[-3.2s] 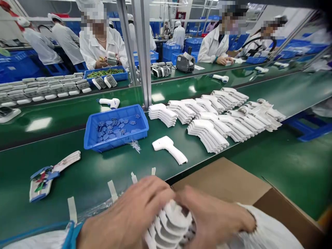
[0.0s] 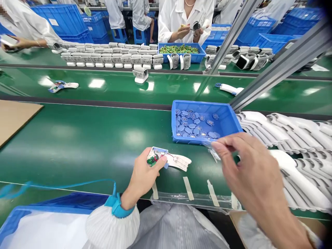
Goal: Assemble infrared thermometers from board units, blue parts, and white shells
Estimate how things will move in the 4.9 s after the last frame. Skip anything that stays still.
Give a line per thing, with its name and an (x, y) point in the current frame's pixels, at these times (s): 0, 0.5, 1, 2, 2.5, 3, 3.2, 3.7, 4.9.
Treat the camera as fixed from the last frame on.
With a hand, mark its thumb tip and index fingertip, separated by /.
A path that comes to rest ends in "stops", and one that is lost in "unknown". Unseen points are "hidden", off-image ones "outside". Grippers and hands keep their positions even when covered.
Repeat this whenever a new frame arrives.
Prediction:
thermometer board unit: (166, 159) (176, 156) (180, 158) (185, 165) (184, 166) (181, 174) (183, 170) (183, 171) (180, 176)
white thermometer shell: (288, 166) (256, 167) (230, 167) (182, 175) (186, 184) (170, 176) (180, 183) (179, 183) (178, 191)
left hand: (168, 157)/(164, 156) (174, 153)/(175, 153) (178, 154)/(181, 152) (171, 173)/(172, 155) (169, 175)/(172, 158) (182, 183)/(175, 170) (176, 181)/(173, 158) (169, 178)/(172, 160) (164, 182)/(171, 167)

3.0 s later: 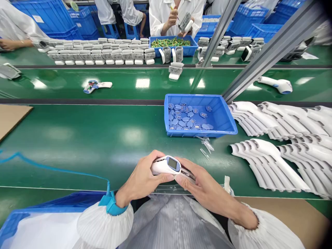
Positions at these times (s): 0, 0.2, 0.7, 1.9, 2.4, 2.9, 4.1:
thermometer board unit: (174, 165) (176, 161) (176, 162) (173, 167) (171, 175) (169, 160) (177, 154)
white thermometer shell: (163, 168) (173, 173) (171, 174) (170, 182) (159, 180) (168, 158) (179, 167)
left hand: (175, 174)/(169, 162) (170, 172)/(166, 151) (163, 170)/(165, 153) (159, 174)/(164, 159) (168, 183)/(168, 165) (164, 142)/(162, 142) (159, 159)/(163, 145)
right hand: (176, 175)/(168, 164) (172, 166)/(164, 157) (171, 170)/(165, 160) (165, 196)/(155, 168) (168, 189)/(157, 174) (171, 160)/(173, 176) (186, 163)/(171, 165)

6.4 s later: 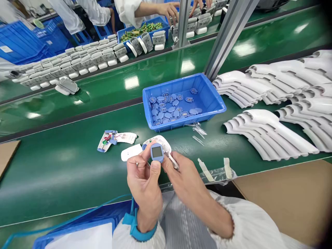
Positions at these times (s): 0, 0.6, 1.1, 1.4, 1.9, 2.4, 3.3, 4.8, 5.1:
thermometer board unit: (160, 151) (157, 150) (156, 152) (157, 152) (160, 151) (160, 149) (166, 154) (143, 157) (148, 146)
white thermometer shell: (132, 153) (132, 153) (132, 153) (132, 153) (132, 153) (132, 153) (160, 168) (146, 156) (147, 149)
left hand: (155, 160)/(145, 165) (157, 156)/(145, 158) (157, 159)/(142, 159) (157, 157)/(145, 156) (159, 158)/(151, 155) (146, 153)/(142, 138) (149, 165)/(143, 154) (139, 165)/(140, 150) (145, 154)/(145, 148)
right hand: (161, 156)/(167, 168) (165, 167)/(158, 165) (163, 168)/(156, 167) (169, 168)/(162, 163) (172, 166)/(163, 160) (168, 162)/(167, 169) (169, 174)/(166, 181) (165, 111)/(160, 108) (163, 106)/(158, 104)

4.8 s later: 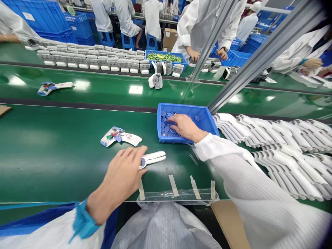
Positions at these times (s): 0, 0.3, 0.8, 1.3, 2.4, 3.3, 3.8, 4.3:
thermometer board unit: (148, 160) (154, 152) (161, 145) (161, 147) (168, 173) (159, 170) (144, 105) (190, 95)
white thermometer shell: (153, 160) (156, 153) (164, 148) (164, 148) (167, 174) (160, 172) (144, 107) (190, 95)
thermometer board unit: (53, 88) (53, 88) (53, 88) (53, 88) (53, 88) (53, 88) (53, 88) (124, 80)
small blue cover: hidden hidden (175, 134) (173, 138) (181, 181) (167, 122) (162, 98) hidden
left hand: (141, 167)/(147, 153) (151, 158)/(151, 152) (167, 148)/(167, 141) (166, 151)/(166, 138) (157, 152)/(154, 167) (148, 143)/(152, 159) (130, 97)/(125, 112) (128, 84)/(125, 87)
right hand: (173, 126)/(169, 123) (173, 122)/(168, 118) (171, 135)/(168, 131) (173, 141)/(167, 135) (169, 180)/(166, 171) (158, 180)/(160, 179) (194, 166)/(192, 157) (193, 162)/(190, 156)

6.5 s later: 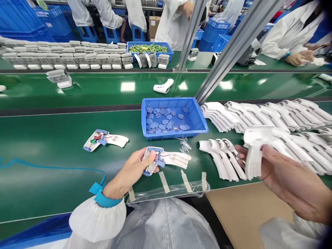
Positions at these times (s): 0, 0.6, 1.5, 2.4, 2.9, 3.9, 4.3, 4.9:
thermometer board unit: (163, 159) (153, 160) (156, 166) (147, 178) (152, 167) (138, 142) (141, 148) (151, 159)
white thermometer shell: (258, 147) (197, 138) (153, 168) (154, 173) (157, 168) (142, 145) (146, 149) (154, 161)
small blue cover: hidden hidden hidden hidden hidden (150, 137) (161, 147) (173, 157)
left hand: (160, 150)/(161, 157) (143, 145)/(153, 156) (162, 176)/(158, 167) (164, 175)/(161, 171) (145, 170)/(144, 165) (148, 146)/(148, 139) (149, 149)/(153, 143) (137, 146)/(138, 163)
right hand: (262, 144)/(242, 147) (193, 144)/(182, 143) (155, 164)/(155, 160) (151, 146)/(157, 163) (161, 123)/(162, 122) (150, 135)/(140, 133) (149, 145)/(139, 140) (164, 160)/(161, 156)

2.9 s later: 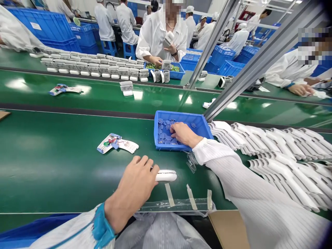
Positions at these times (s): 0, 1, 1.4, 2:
thermometer board unit: (163, 176) (156, 150) (159, 156) (165, 168)
white thermometer shell: (165, 178) (156, 153) (160, 158) (166, 170)
small blue cover: hidden (167, 147) (175, 157) (184, 169)
left hand: (153, 179)/(153, 174) (162, 155)/(162, 148) (164, 158)/(166, 152) (150, 154)/(149, 170)
right hand: (170, 134)/(171, 133) (168, 145)/(158, 142) (165, 154)/(155, 148) (176, 170)/(172, 166)

